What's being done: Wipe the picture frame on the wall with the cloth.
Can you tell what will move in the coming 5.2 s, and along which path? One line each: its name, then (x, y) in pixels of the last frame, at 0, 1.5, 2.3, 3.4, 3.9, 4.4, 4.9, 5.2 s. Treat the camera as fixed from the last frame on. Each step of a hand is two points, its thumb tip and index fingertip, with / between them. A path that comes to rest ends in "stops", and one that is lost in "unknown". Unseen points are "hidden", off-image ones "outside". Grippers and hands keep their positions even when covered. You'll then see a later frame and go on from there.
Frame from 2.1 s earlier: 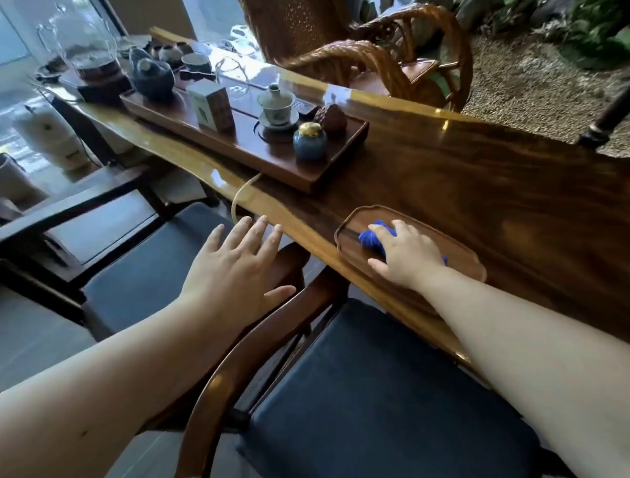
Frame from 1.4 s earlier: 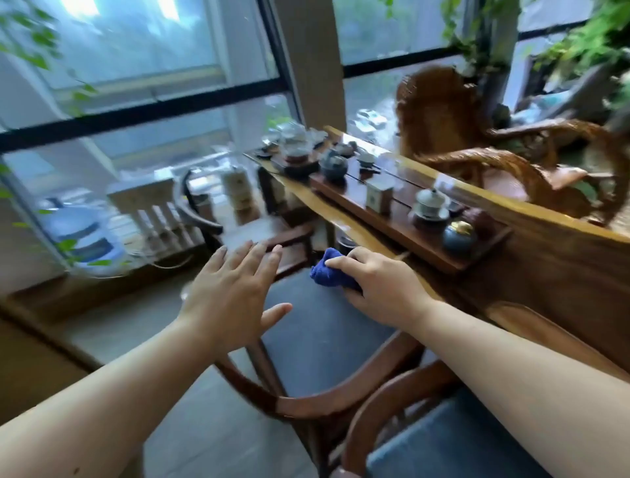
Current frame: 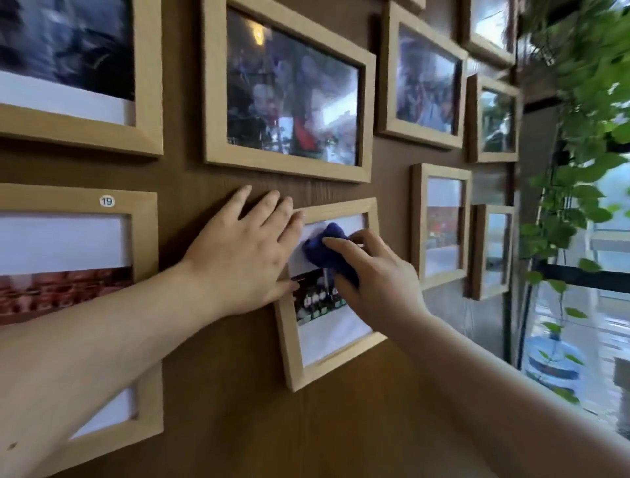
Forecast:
blue cloth: (328, 250) (320, 346) (348, 244) (324, 92) (339, 125) (314, 140) (291, 72) outside
left hand: (303, 277)/(300, 204) (296, 287)/(296, 203) (295, 260)/(291, 176) (247, 141)/(225, 33) (247, 140)/(223, 30) (251, 141)/(227, 34) (202, 93)/outside outside
right hand: (335, 273)/(329, 238) (326, 372)/(315, 335) (354, 265)/(345, 228) (323, 96)/(330, 60) (342, 138)/(338, 103) (326, 167)/(315, 136) (289, 95)/(280, 44) outside

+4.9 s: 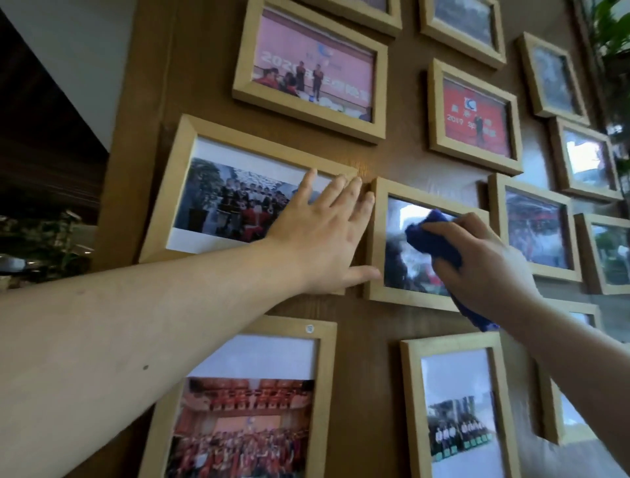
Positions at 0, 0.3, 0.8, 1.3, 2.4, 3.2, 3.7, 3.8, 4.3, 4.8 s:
blue cloth: (435, 240) (327, 191) (205, 156) (257, 186) (213, 218) (201, 349) (251, 367) (210, 375) (229, 420) (274, 469)
left hand: (383, 263)/(373, 184) (269, 235)/(250, 134) (190, 246)/(165, 146) (180, 249)/(171, 154) (185, 248)/(172, 153) (182, 334)/(189, 259) (180, 333)/(184, 255) stops
right hand: (433, 256)/(426, 223) (328, 212)/(322, 173) (213, 180)/(205, 146) (262, 206)/(255, 167) (215, 242)/(209, 217) (216, 367)/(196, 336) (254, 391)/(251, 351) (216, 398)/(211, 360) (233, 444)/(222, 409) outside/(262, 470)

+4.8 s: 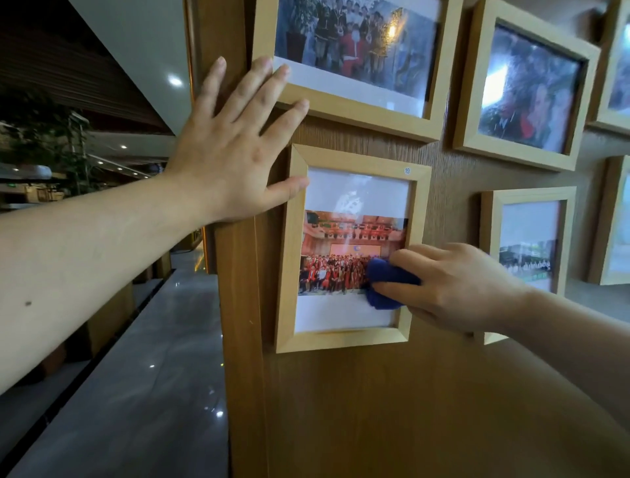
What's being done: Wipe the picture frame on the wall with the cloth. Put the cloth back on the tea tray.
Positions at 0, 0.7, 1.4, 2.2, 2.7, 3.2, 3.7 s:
blue cloth: (388, 283) (384, 311) (489, 228) outside hidden hidden hidden
left hand: (304, 175)/(297, 94) (304, 174)/(296, 99) (458, 217)/(454, 149) outside unknown
right hand: (406, 300)/(378, 284) (410, 322)/(376, 316) (519, 240)/(490, 225) outside unknown

